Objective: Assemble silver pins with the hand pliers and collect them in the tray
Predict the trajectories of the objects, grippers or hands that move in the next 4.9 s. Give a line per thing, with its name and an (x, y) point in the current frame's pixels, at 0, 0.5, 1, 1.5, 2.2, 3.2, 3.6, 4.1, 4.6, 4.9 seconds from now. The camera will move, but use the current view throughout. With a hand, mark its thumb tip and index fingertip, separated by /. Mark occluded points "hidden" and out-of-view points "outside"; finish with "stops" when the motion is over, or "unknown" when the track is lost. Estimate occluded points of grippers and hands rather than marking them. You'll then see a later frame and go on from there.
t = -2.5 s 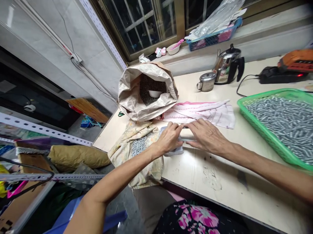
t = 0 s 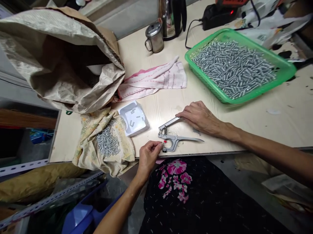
silver hand pliers: (172, 135) (173, 137) (174, 137) (174, 138) (180, 134) (182, 130) (182, 131) (163, 118) (137, 112) (138, 114)
left hand: (164, 143)/(164, 145) (165, 147)/(163, 150) (167, 146)/(164, 152) (166, 146)/(164, 152) (181, 139)/(180, 125) (182, 132)/(180, 130) (183, 134)/(179, 133) (155, 120)/(158, 118) (139, 123)/(142, 123) (127, 123)/(131, 116)
right hand: (181, 118)/(177, 117) (181, 120)/(176, 120) (181, 141)/(176, 120) (185, 143)/(184, 121) (186, 138)/(185, 128) (185, 132)/(187, 131) (183, 135)/(187, 136) (163, 123)/(161, 116) (149, 108)/(147, 102) (151, 101)/(149, 99)

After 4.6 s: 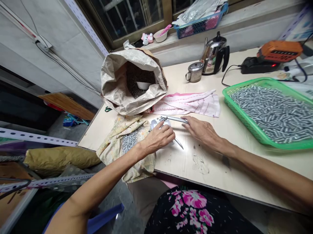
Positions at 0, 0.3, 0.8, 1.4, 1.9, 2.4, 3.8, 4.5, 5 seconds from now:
silver hand pliers: (170, 125) (170, 127) (178, 132) (198, 163) (196, 159) (195, 157) (195, 160) (197, 161) (207, 164)
small silver pin: hidden hidden hidden hidden hidden (181, 159) (184, 167) (184, 168) hidden
left hand: (171, 136)/(172, 136) (162, 132)/(166, 127) (141, 131)/(142, 131) (143, 127)/(143, 128) (168, 159)/(170, 159) (183, 159)/(180, 160) (185, 168)/(181, 172) (185, 167)/(182, 172) (208, 173)/(209, 152)
right hand: (183, 125)/(181, 119) (186, 120)/(183, 117) (199, 124)/(193, 120) (212, 147)/(205, 144) (207, 142)/(201, 140) (209, 139)/(202, 138) (207, 142)/(203, 143) (208, 170)/(206, 147) (209, 172)/(208, 154)

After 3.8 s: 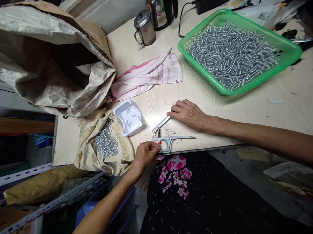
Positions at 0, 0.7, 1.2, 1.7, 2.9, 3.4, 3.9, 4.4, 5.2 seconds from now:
silver hand pliers: (167, 135) (168, 136) (177, 135) (175, 129) (170, 131) (134, 116) (145, 114) (167, 127) (167, 128)
left hand: (161, 146)/(159, 151) (161, 146)/(160, 151) (181, 142)/(177, 123) (178, 134)/(173, 128) (172, 136)/(166, 127) (126, 129)/(117, 108) (106, 136)/(110, 137) (110, 130)/(113, 133) (134, 121)/(136, 122)
right hand: (174, 114)/(171, 116) (180, 140)/(173, 119) (180, 142)/(177, 126) (174, 134)/(175, 126) (175, 138)/(167, 121) (142, 101)/(152, 104) (157, 98)/(163, 99) (178, 112)/(181, 114) (182, 113)/(184, 116)

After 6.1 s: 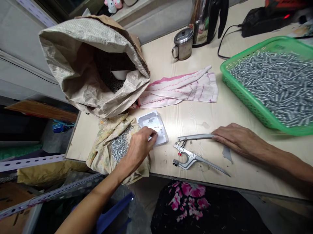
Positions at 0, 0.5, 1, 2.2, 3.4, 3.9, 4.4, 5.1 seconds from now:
silver hand pliers: (194, 153) (193, 151) (191, 151) (193, 159) stops
small silver pin: (152, 136) (168, 155) (178, 159) (180, 169) stops
left hand: (154, 135)/(156, 136) (170, 157)/(168, 157) (183, 160)/(175, 161) (181, 167)/(177, 171) (181, 170)/(179, 174) (182, 169)/(178, 174) (184, 170)/(178, 173) (180, 168)/(178, 174)
right hand: (215, 139)/(212, 140) (212, 137)/(210, 137) (211, 129)/(207, 131) (211, 138)/(204, 138) (206, 138)/(202, 136) (207, 167)/(198, 141) (205, 165)/(198, 139) (206, 167)/(196, 146)

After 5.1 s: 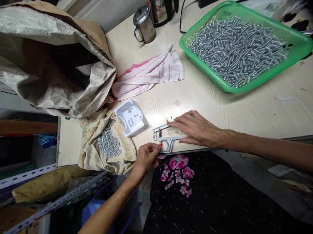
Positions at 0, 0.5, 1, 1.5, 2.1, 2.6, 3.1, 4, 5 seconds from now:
silver hand pliers: (169, 136) (175, 133) (174, 132) (173, 133) (161, 122) (134, 115) (165, 131) hidden (169, 136)
small silver pin: hidden hidden hidden hidden hidden hidden hidden (143, 146) (160, 147)
left hand: (161, 147)/(160, 153) (173, 139)/(176, 120) (172, 136)/(171, 133) (172, 136)/(169, 135) (157, 129)/(159, 114) (129, 129)/(132, 124) (113, 142)/(115, 143) (138, 146)/(140, 145) (159, 148)/(160, 150)
right hand: (179, 139)/(169, 124) (180, 140)/(173, 121) (177, 134)/(178, 133) (174, 135)/(180, 134) (164, 130)/(165, 115) (143, 107)/(144, 105) (178, 115)/(173, 111) unknown

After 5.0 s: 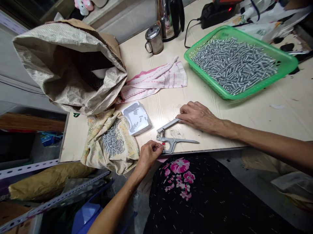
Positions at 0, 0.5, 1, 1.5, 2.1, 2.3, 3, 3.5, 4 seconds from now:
silver hand pliers: (172, 136) (173, 137) (173, 137) (182, 133) (183, 132) (184, 132) (140, 113) (139, 113) (175, 137)
left hand: (162, 147)/(162, 150) (162, 146)/(162, 149) (161, 146)/(162, 149) (184, 142)/(184, 126) (187, 134)/(181, 134) (187, 135)/(181, 135) (149, 121)/(149, 122) (137, 127)/(142, 122) (118, 124)/(120, 125)
right hand: (178, 121)/(180, 120) (180, 141)/(176, 118) (185, 144)/(184, 120) (186, 141)/(184, 130) (184, 132)/(188, 134) (184, 133)/(188, 134) (154, 120)/(155, 108) (159, 98)/(159, 98) (183, 118)/(181, 119)

